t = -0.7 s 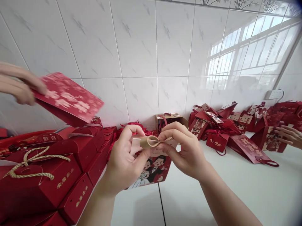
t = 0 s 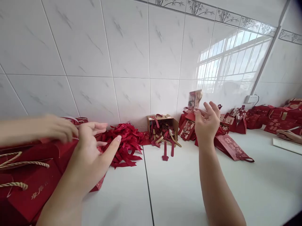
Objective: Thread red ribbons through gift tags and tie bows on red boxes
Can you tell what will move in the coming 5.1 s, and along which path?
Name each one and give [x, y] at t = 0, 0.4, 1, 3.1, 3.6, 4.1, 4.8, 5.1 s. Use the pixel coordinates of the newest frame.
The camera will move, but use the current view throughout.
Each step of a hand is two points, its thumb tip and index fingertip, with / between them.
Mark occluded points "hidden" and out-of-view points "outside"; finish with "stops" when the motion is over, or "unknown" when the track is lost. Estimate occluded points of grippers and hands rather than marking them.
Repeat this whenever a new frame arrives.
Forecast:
couple-print gift bag with gold loop: [195, 100] [215, 117] stops
red floral gift bag with Chinese characters: [99, 179] [97, 171] [99, 165] hidden hidden [99, 152] [135, 172] [133, 173]
dark red handle strap: [165, 151] [165, 151] [165, 151] [167, 154] [166, 152] [159, 140] [149, 138] [147, 138]
left hand: [121, 136]/[104, 129] [104, 146]/[94, 144] [98, 158]/[94, 143] unknown
right hand: [197, 111]/[200, 103] [177, 118]/[174, 115] [174, 121]/[171, 121] [166, 163]/[164, 154] [164, 158]/[165, 157] [159, 137]/[158, 138] [149, 140]/[146, 136] [148, 140]/[147, 136]

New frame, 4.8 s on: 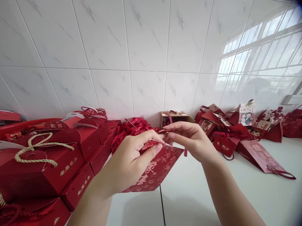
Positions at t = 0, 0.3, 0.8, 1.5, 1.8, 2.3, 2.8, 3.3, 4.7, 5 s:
red floral gift bag with Chinese characters: [151, 167] [149, 168] [149, 191] [158, 187] [144, 169] [149, 150] [154, 152] [156, 153] [174, 145] [176, 143]
dark red handle strap: [164, 132] [162, 133] [166, 142] [170, 145] [170, 132] [163, 154] [164, 139] [165, 140] [159, 135] [140, 141]
left hand: [162, 145]/[166, 147] [157, 143]/[162, 142] [152, 156]/[161, 159] [163, 160]/[172, 165] [150, 140]/[154, 141] [147, 134]/[152, 134] [154, 141]/[163, 136] [153, 140]/[163, 136] [169, 148]/[161, 123] [153, 140]/[147, 145]
right hand: [168, 135]/[164, 130] [167, 135]/[166, 130] [181, 139]/[170, 147] [184, 141]/[174, 150] [192, 127]/[183, 128] [172, 149]/[159, 154] [173, 140]/[162, 143] [175, 139]/[163, 143] [177, 137]/[190, 134] [178, 133]/[189, 131]

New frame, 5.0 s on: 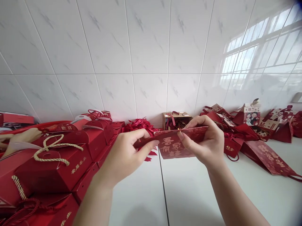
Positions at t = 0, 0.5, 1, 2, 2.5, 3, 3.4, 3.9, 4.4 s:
red floral gift bag with Chinese characters: [177, 143] [166, 154] [178, 143] [174, 143] [177, 139] [180, 143] [181, 149] [179, 148] [175, 157]
dark red handle strap: [144, 142] [146, 153] [154, 150] [165, 162] [168, 174] [173, 174] [174, 179] [169, 162] [166, 132]
left hand: [156, 141]/[150, 145] [148, 136]/[140, 130] [163, 147]/[170, 147] [161, 157]/[169, 151] [165, 158]/[179, 166] [162, 165]/[185, 159] [163, 171]/[187, 151] [167, 156]/[166, 131] [167, 140]/[149, 119]
right hand: [179, 134]/[190, 132] [169, 166]/[175, 169] [174, 156]/[184, 158] [175, 153]/[183, 155] [182, 157]/[192, 166] [185, 162]/[196, 168] [185, 167]/[197, 165] [180, 160]/[198, 160] [173, 144]/[190, 138]

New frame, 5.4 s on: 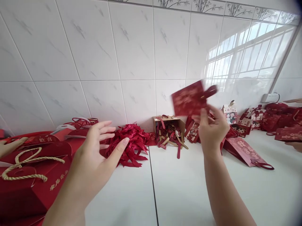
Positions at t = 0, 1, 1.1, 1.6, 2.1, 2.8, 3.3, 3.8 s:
long red ribbon strands: hidden hidden hidden [126, 142] [144, 151] [126, 124] [144, 129] [156, 133]
left hand: [128, 139]/[113, 123] [127, 156]/[122, 154] [128, 160]/[125, 158] [129, 142]/[127, 143] [137, 138]/[143, 144] [60, 127]/[60, 133] unknown
right hand: [197, 112]/[202, 105] [180, 121]/[177, 119] [178, 122]/[176, 120] [160, 138]/[160, 144] [140, 158]/[149, 162] [188, 115]/[194, 125] unknown

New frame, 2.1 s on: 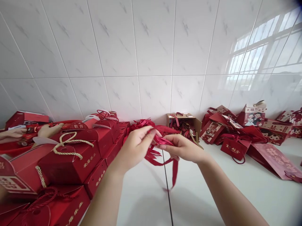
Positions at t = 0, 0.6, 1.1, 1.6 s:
long red ribbon strands: [163, 143] [147, 116] [162, 123] [173, 128]
left hand: [158, 130]/[162, 136] [92, 114]/[94, 119] unknown
right hand: [159, 149]/[167, 154] [210, 111]/[216, 122] unknown

